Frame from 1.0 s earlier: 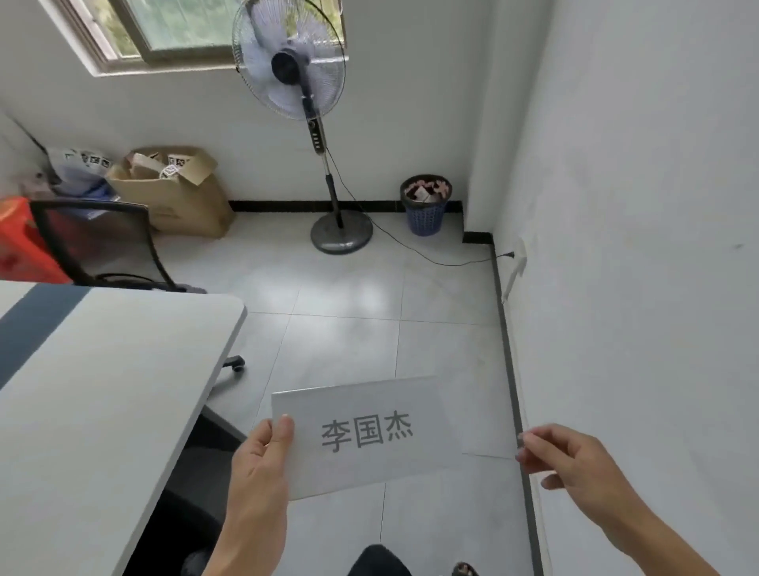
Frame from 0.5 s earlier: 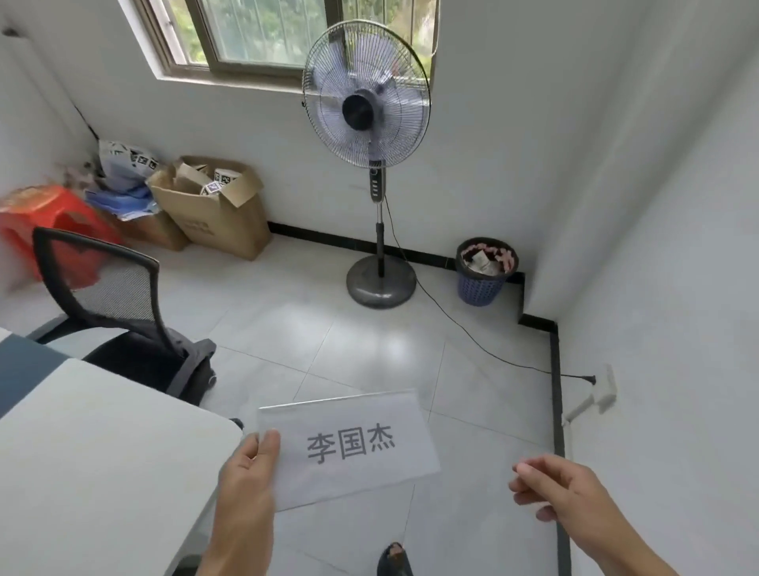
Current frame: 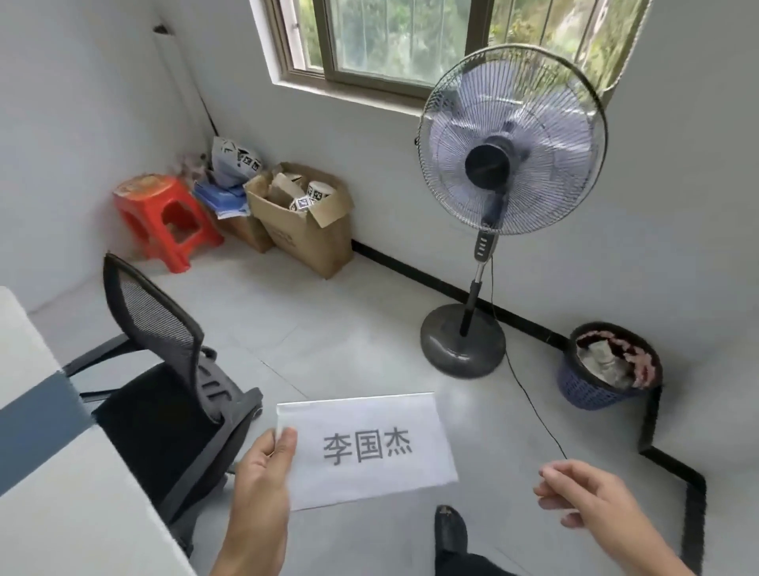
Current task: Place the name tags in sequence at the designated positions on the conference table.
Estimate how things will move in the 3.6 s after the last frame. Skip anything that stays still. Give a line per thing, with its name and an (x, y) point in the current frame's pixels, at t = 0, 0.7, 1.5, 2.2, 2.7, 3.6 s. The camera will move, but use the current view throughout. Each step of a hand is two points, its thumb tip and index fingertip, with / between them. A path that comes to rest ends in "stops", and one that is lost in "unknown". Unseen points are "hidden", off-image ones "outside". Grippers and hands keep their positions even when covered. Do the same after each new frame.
name tag reading 李国杰: (366, 450) (213, 250) (70, 220) outside outside outside
left hand: (297, 430)/(315, 431) (155, 251)/(172, 246) (22, 225)/(36, 220) outside (11, 475)/outside (22, 477)/(8, 517)
right hand: (544, 477)/(539, 484) (297, 228)/(297, 234) (97, 200)/(102, 205) outside outside outside

